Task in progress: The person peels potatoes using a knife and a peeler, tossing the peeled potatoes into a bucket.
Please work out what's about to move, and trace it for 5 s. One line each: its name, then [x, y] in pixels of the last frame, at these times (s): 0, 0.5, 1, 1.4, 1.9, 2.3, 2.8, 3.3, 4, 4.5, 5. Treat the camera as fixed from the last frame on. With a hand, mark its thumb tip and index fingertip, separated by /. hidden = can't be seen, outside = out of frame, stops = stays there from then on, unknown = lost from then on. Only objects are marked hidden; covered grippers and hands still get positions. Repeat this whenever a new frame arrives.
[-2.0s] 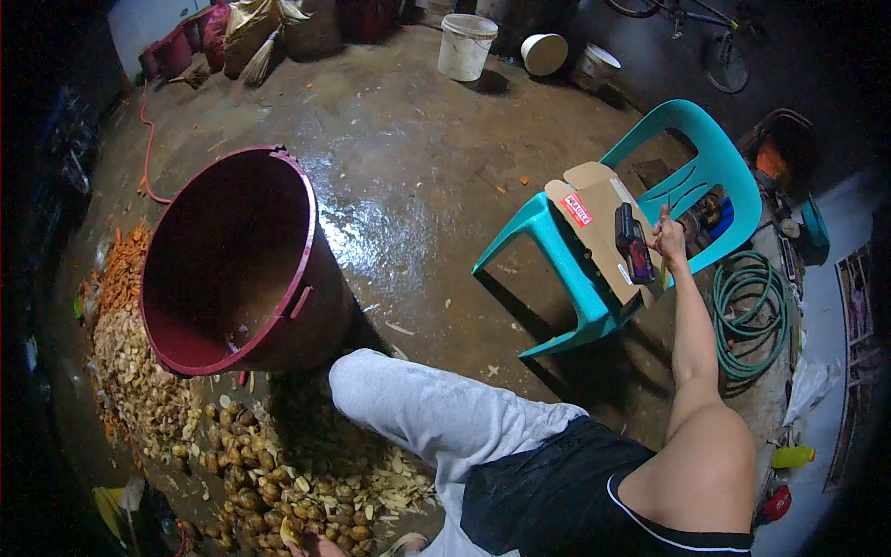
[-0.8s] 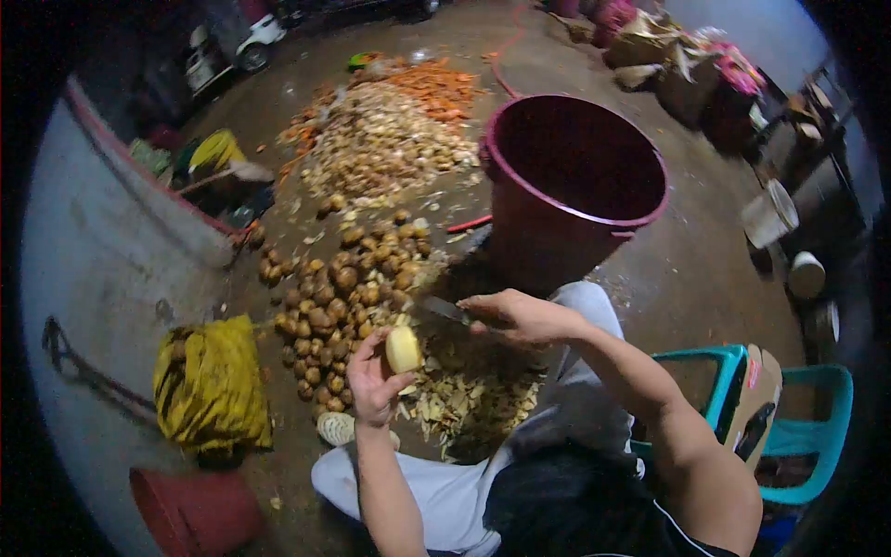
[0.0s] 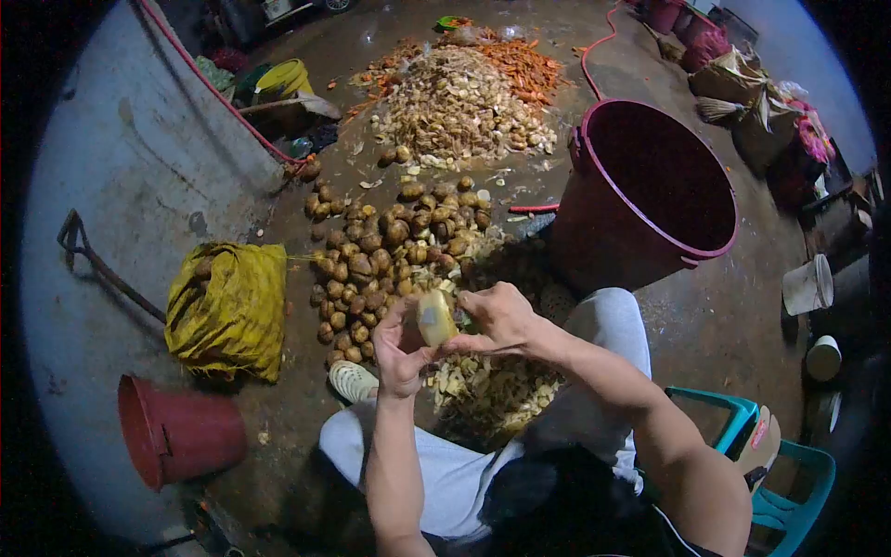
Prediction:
pale peeled potato: [436, 319] [441, 321] [438, 319] [441, 323] [447, 333] [442, 328] [435, 314] [434, 319] [430, 316] [433, 312] [444, 323]
green-handled knife: [454, 316] [454, 292] [458, 316] [454, 293] [459, 305] [464, 322] [458, 327] [456, 301] [458, 305] [452, 326] [456, 300]
left hand: [444, 351]/[425, 297] [439, 353]/[429, 294] [443, 355]/[419, 295] [446, 357]/[424, 299] [449, 368]/[435, 298] [448, 358]/[421, 293] [448, 350]/[415, 296] [440, 349]/[416, 292] [438, 344]/[410, 290] [444, 344]/[414, 294] [445, 355]/[430, 297]
right hand: [449, 354]/[479, 320] [451, 354]/[474, 308] [449, 358]/[478, 320] [450, 361]/[456, 288] [454, 367]/[475, 318] [451, 360]/[478, 325] [450, 344]/[480, 331] [449, 348]/[466, 312] [446, 336]/[474, 315] [445, 345]/[476, 323] [449, 354]/[477, 316]

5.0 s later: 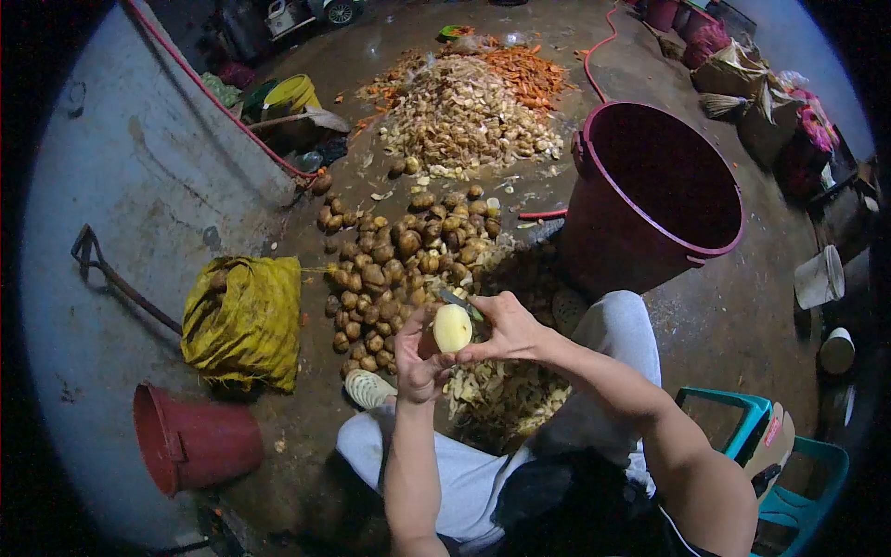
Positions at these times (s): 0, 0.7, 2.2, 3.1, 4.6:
pale peeled potato: [452, 329] [454, 320] [447, 328] [444, 323] [485, 296]
green-handled knife: [464, 306] [474, 302] [461, 304] [461, 309] [507, 292]
left hand: [453, 358]/[439, 304] [440, 336]/[430, 315] [430, 326]/[438, 302] [430, 333]/[421, 311] [439, 314]/[458, 309]
right hand: [458, 358]/[485, 322] [466, 319]/[475, 313] [453, 358]/[482, 314] [460, 317]/[483, 323] [489, 288]/[496, 300]

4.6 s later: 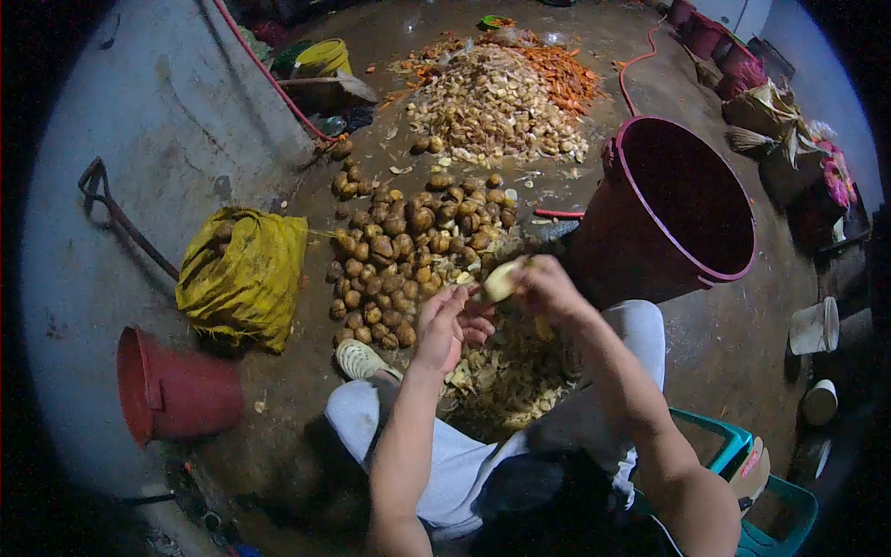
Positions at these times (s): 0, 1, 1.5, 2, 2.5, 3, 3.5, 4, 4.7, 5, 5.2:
green-handled knife: [526, 278] hidden hidden hidden [471, 287] [470, 282] [501, 253] [554, 240] [561, 242] [574, 232] [572, 231]
green Y-shaped peeler: hidden hidden hidden hidden [468, 300] [465, 298] [491, 276] [560, 260] hidden hidden hidden
left hand: [457, 290]/[475, 288] [355, 311]/[357, 315] [375, 329]/[363, 328] [375, 309]/[367, 299] [358, 268]/[358, 261] [384, 222]/[383, 211] [464, 236]/[461, 224] [426, 296]/[420, 285] [492, 303]/[485, 286] [518, 308]/[505, 289] [521, 355]/[515, 338]
right hand: [509, 272]/[513, 286] [495, 308]/[494, 293] [497, 299]/[498, 277] [500, 321]/[505, 316] [477, 311]/[468, 291] [474, 306]/[462, 285] [492, 274]/[491, 247] [565, 248]/[551, 234] [577, 258]/[571, 238] [582, 246]/[578, 225] [582, 245]/[576, 222]

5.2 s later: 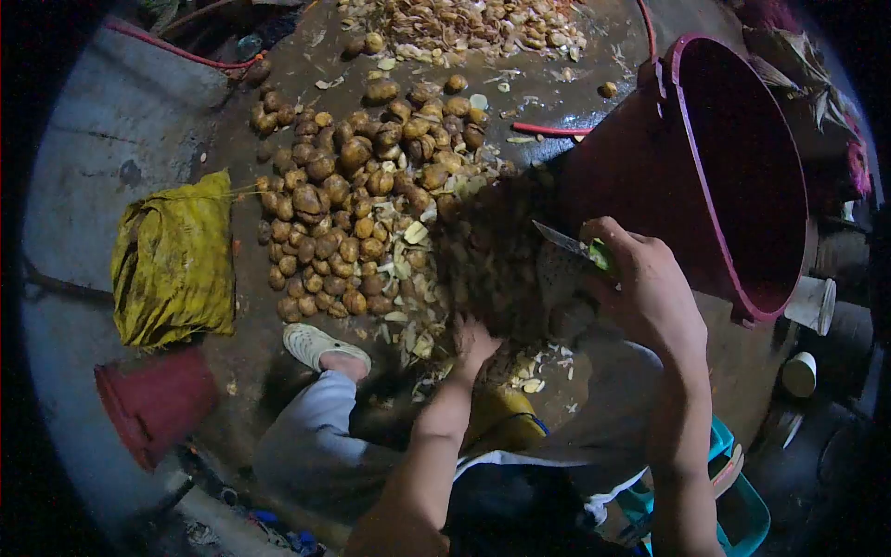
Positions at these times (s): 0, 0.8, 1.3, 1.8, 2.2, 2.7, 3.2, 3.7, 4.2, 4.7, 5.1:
green-handled knife: [582, 249] [595, 261] [606, 268] [601, 274] [570, 292] [469, 365] [530, 373] [616, 431] [527, 376] [425, 442] [425, 449]
green Y-shaped peeler: hidden hidden hidden hidden hidden hidden hidden [524, 465] [462, 434] hidden hidden
brown oval potato: hidden hidden hidden hidden [440, 328] [437, 354] [415, 449] [436, 485] [437, 452] [402, 455] [401, 447]
left hand: [494, 328]/[485, 305] [511, 341]/[491, 315] [492, 342]/[474, 326] [449, 325]/[433, 309] [453, 329]/[440, 320] [455, 374]/[431, 338] [435, 461]/[408, 431] [429, 513]/[431, 453] [444, 478]/[432, 418] [417, 491]/[384, 417] [423, 476]/[382, 417]
right hand: [596, 280]/[592, 233] [610, 288]/[612, 250] [614, 298]/[618, 263] [606, 299]/[616, 264] [590, 323]/[593, 281] [519, 379]/[512, 358] [541, 401]/[548, 375] [534, 478]/[563, 436] [479, 439]/[490, 384] [465, 439]/[446, 423] [469, 443]/[453, 427]

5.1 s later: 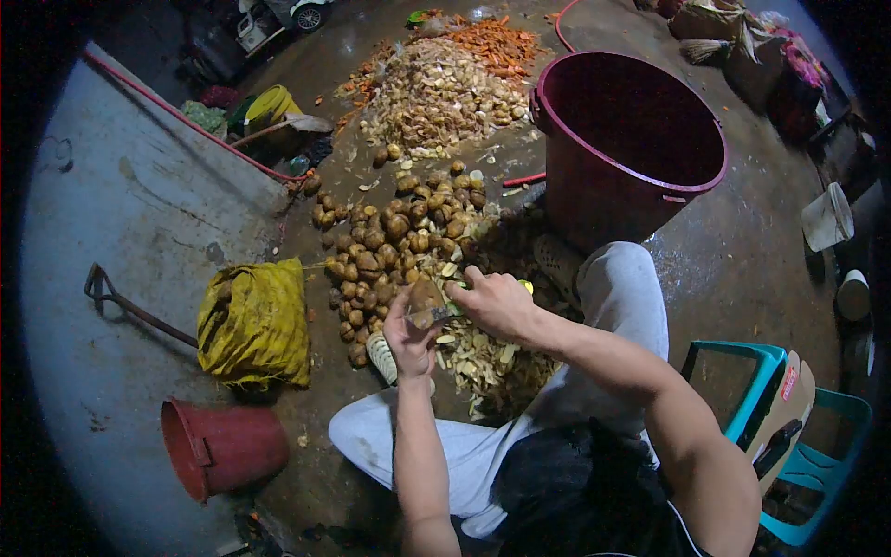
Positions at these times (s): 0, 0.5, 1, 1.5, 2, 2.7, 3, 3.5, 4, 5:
green-handled knife: [443, 313] [466, 284] [440, 312] [458, 300] [454, 296] [490, 226] [446, 250] [436, 257] [466, 206] [465, 208]
green Y-shaped peeler: hidden hidden hidden hidden hidden [472, 283] [453, 299] [445, 294] [463, 260] [461, 265]
brown oval potato: [425, 302] [427, 311] [422, 300] [426, 311] [415, 312] [423, 311] [444, 314] [432, 306] stops
left hand: [440, 323]/[414, 287] [442, 335]/[420, 290] [440, 323]/[409, 286] [438, 338]/[413, 290] [428, 334]/[400, 292] [440, 331]/[410, 289] [460, 331]/[440, 294] [442, 330]/[430, 287] [417, 340]/[427, 293] [416, 336]/[429, 295]
right hand: [471, 307]/[456, 289] [484, 322]/[478, 295] [471, 312]/[453, 288] [476, 316]/[462, 290] [470, 318]/[460, 282] [471, 273]/[475, 249] [459, 259]/[467, 241] [453, 254]/[462, 240] [470, 225]/[478, 215] [464, 229]/[475, 218]

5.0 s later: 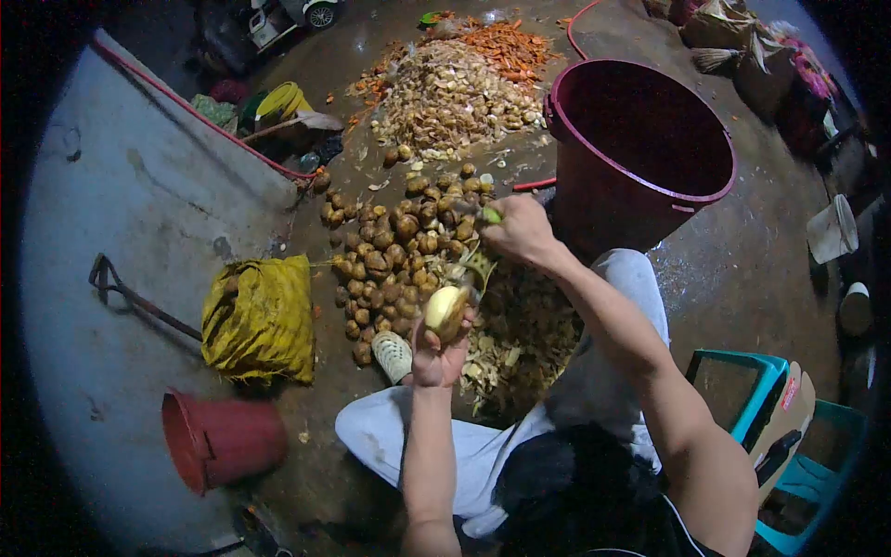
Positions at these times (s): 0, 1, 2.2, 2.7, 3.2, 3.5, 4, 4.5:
green-handled knife: [479, 212] [459, 249] [484, 209] [464, 228] [469, 234] [462, 250] [473, 223] [465, 237]
green Y-shaped peeler: [473, 267] [458, 300] [471, 264] [458, 279] [463, 290] [450, 303] [468, 278] [460, 289]
brown oval potato: [445, 311] [445, 314] [437, 308] [441, 326] [407, 315] [434, 323] [454, 325] [451, 322]
left hand: [427, 337]/[441, 296] [444, 345]/[438, 288] [420, 333]/[426, 292] [417, 310]/[429, 308] [378, 305]/[406, 298] [410, 302]/[424, 300] [433, 307]/[446, 313] [428, 308]/[436, 305]
right hand: [477, 232]/[488, 222] [471, 260]/[478, 244] [480, 231]/[491, 216] [471, 244]/[483, 233] [470, 251]/[481, 235] [463, 266]/[469, 249] [480, 242]/[486, 228] [478, 255]/[480, 241]

